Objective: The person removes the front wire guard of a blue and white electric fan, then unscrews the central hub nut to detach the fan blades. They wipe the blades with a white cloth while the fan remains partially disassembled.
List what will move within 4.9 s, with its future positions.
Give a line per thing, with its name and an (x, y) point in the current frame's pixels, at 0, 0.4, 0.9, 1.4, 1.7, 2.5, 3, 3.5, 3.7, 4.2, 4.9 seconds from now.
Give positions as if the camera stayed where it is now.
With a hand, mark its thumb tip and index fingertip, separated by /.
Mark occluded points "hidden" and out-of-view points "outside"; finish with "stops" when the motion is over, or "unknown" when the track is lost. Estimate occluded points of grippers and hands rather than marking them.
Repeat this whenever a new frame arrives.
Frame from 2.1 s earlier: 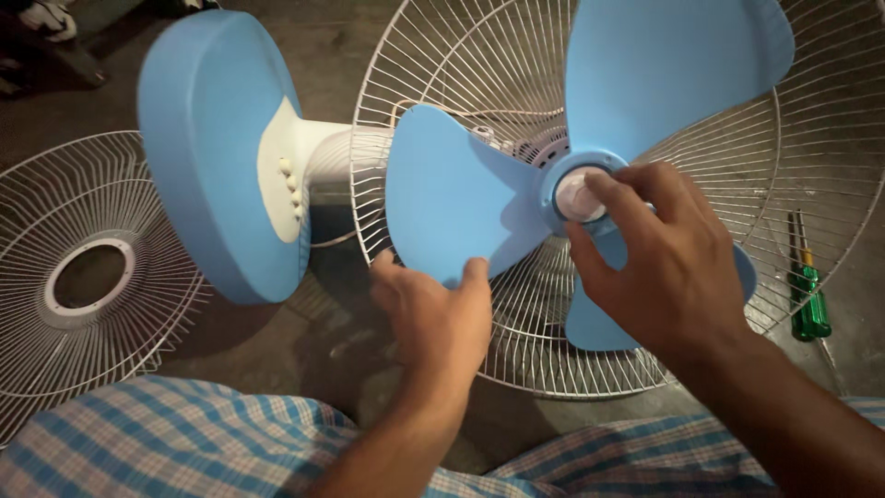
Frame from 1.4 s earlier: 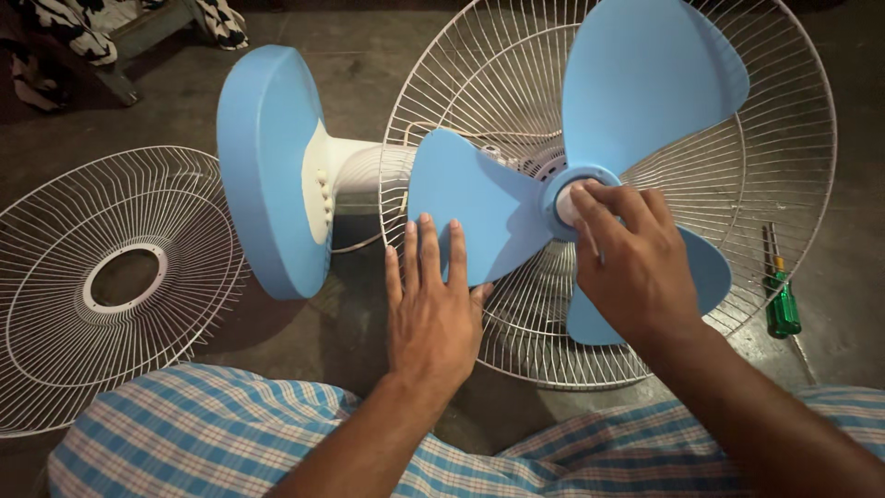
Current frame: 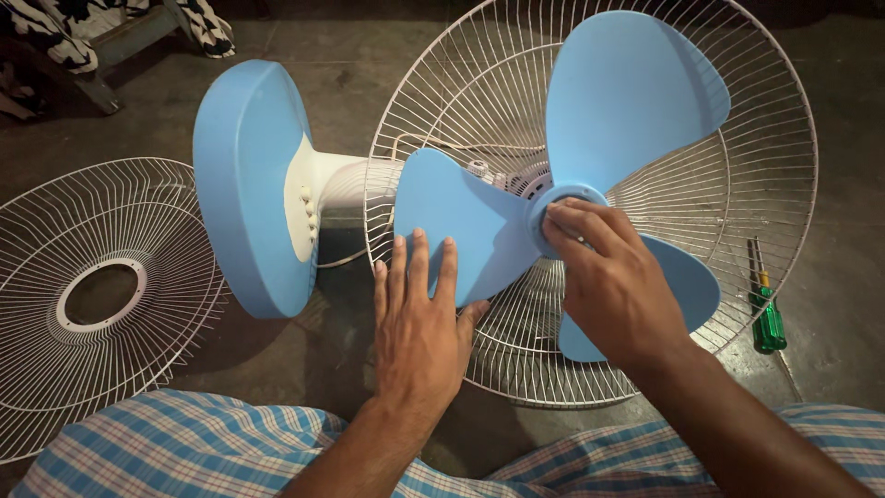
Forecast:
right hand: (580, 261)/(547, 226) (561, 242)/(552, 213) (558, 240)/(570, 202) (563, 252)/(543, 219) (561, 242)/(550, 213) (556, 250)/(562, 207) (560, 238)/(563, 207) (558, 243)/(580, 214) (562, 256)/(572, 206) (559, 242)/(555, 210) (564, 243)/(583, 206)

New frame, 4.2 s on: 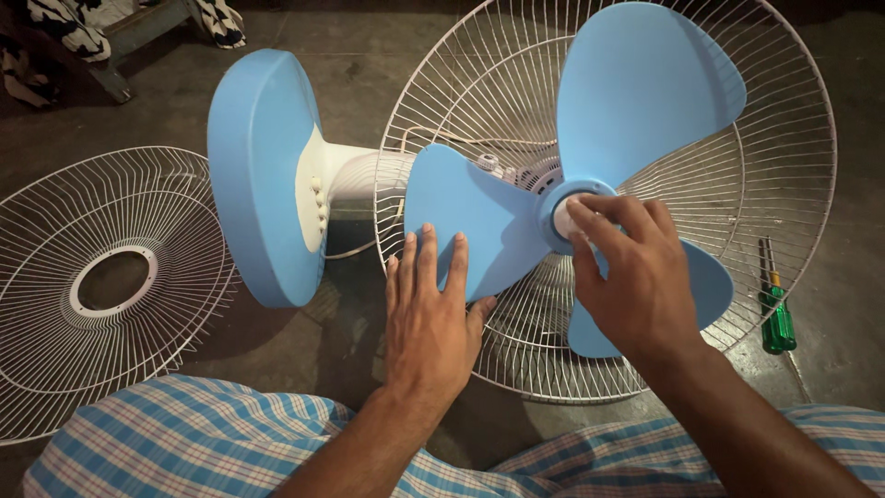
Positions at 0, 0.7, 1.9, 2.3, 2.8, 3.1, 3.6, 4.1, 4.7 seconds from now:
left hand: (492, 300)/(456, 234) (494, 298)/(459, 233) (533, 350)/(491, 282) (540, 317)/(506, 259) (527, 205)/(511, 130) (517, 271)/(477, 196) (552, 336)/(485, 266) (562, 341)/(532, 302) (533, 310)/(503, 237)
right hand: (573, 237)/(571, 205) (578, 239)/(600, 202) (586, 244)/(569, 207) (581, 237)/(570, 205) (580, 236)/(574, 204) (576, 240)/(577, 202) (574, 235)/(580, 203) stops

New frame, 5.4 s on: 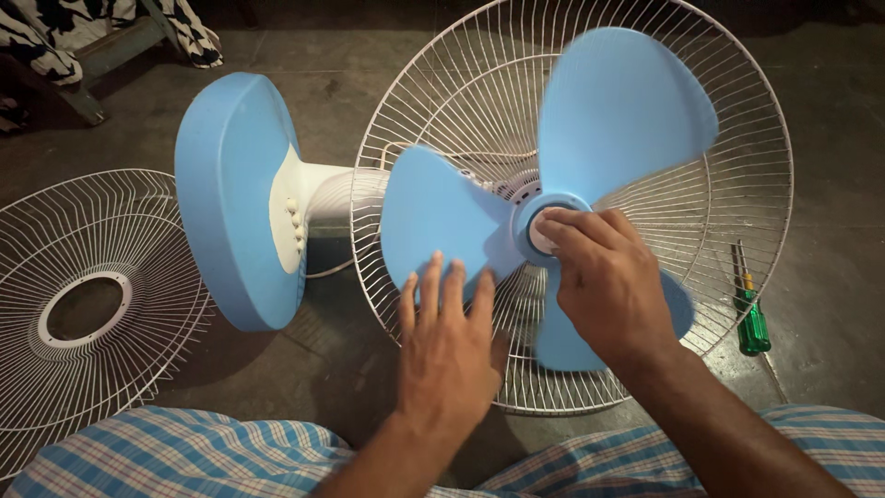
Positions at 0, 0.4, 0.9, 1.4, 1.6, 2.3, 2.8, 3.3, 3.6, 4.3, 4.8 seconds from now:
left hand: (499, 337)/(483, 272) (462, 317)/(456, 260) (468, 314)/(444, 250) (499, 324)/(457, 244) (512, 350)/(473, 271) (518, 329)/(494, 258) (518, 333)/(485, 251) (546, 364)/(511, 284) (544, 356)/(527, 295) (558, 372)/(526, 305) (552, 354)/(538, 326)
right hand: (564, 246)/(540, 222) (562, 251)/(534, 229) (561, 248)/(534, 230) (558, 251)/(546, 220) (545, 244)/(559, 220) (540, 237)/(578, 246) (546, 251)/(566, 226) (550, 221)/(581, 252) (549, 228)/(583, 252) (540, 250)/(572, 237) (542, 248)/(576, 247)

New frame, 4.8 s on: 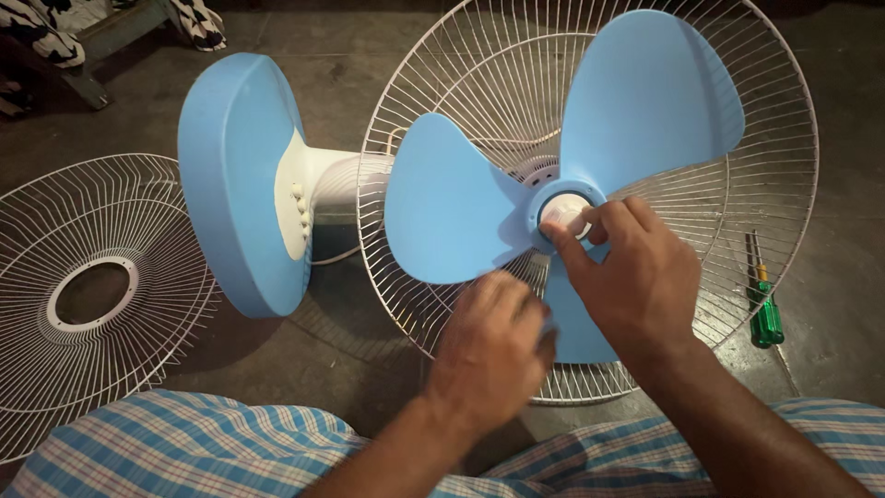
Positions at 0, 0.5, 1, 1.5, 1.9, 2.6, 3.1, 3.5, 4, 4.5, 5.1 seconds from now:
left hand: (555, 342)/(542, 314) (517, 320)/(463, 246) (523, 329)/(494, 264) (517, 336)/(485, 256) (541, 362)/(522, 310) (513, 319)/(480, 236) (524, 358)/(509, 262) (551, 400)/(570, 328) (509, 308)/(478, 221) (524, 337)/(511, 267) (529, 341)/(505, 260)
right hand: (548, 234)/(583, 233) (548, 233)/(584, 235) (546, 237)/(582, 204) (551, 239)/(574, 208) (547, 230)/(592, 246) (549, 233)/(571, 208) (554, 219)/(591, 242) (555, 222)/(595, 246) (548, 225)/(595, 252) (544, 240)/(585, 217) (549, 216)/(590, 248)

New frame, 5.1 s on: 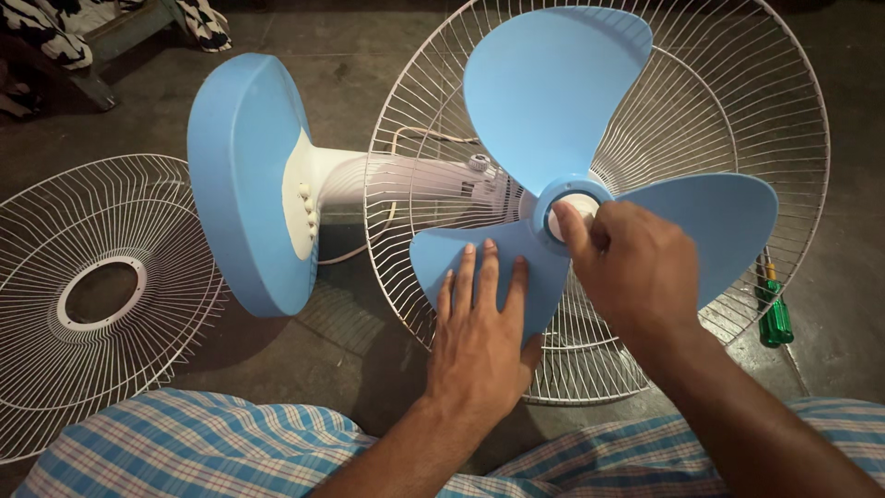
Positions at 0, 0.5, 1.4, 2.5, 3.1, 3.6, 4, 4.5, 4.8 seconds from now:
left hand: (538, 339)/(513, 258) (536, 338)/(513, 259) (536, 340)/(514, 257) (530, 314)/(491, 235) (515, 309)/(475, 232) (513, 307)/(475, 232) (516, 310)/(480, 230) (545, 344)/(517, 295) (557, 391)/(547, 313)
right hand: (557, 214)/(600, 246) (561, 240)/(581, 212) (549, 237)/(591, 203) (557, 237)/(601, 239) (559, 233)/(599, 219) (571, 247)/(573, 199) (556, 230)/(597, 233) (561, 236)/(573, 207) (556, 224)/(606, 233)

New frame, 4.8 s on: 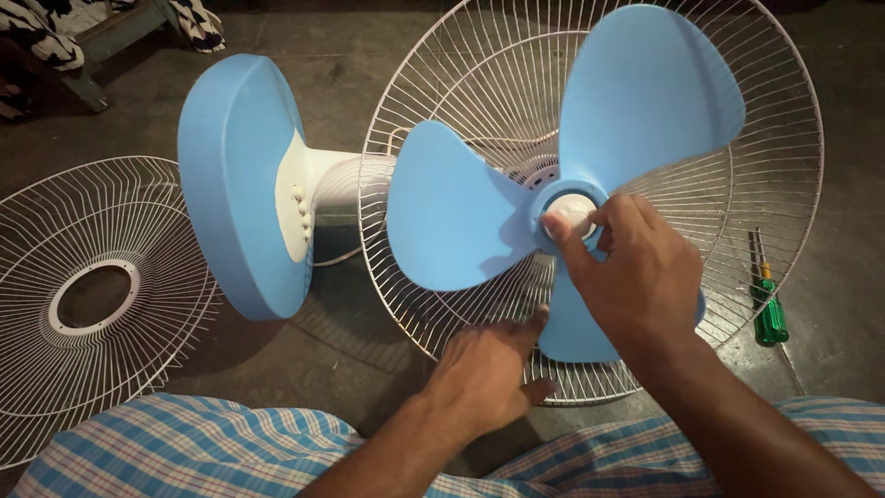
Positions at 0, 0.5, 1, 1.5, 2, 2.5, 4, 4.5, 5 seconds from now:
blue three-blade fan propeller: (566, 190) (565, 189) (563, 189) (562, 188) (563, 186) (562, 189) (570, 191) (583, 181) (583, 181)
white hub nut: (571, 217) (569, 218) (569, 218) (568, 217) (569, 215) (567, 218) (574, 224) (591, 213) (599, 225)
left hand: (550, 391)/(540, 313) (532, 309)/(487, 226) (547, 337)/(504, 270) (531, 334)/(492, 242) (527, 333)/(494, 252) (524, 339)/(497, 254) (546, 309)/(531, 242) (570, 239)/(581, 188) (577, 254)/(622, 189)
right hand: (548, 224)/(598, 233) (563, 239)/(574, 203) (549, 222)/(592, 235) (547, 236)/(590, 214) (549, 215)/(585, 246) (550, 235)/(587, 217) (587, 254)/(558, 212) (580, 236)/(597, 213) (588, 230)/(600, 224)

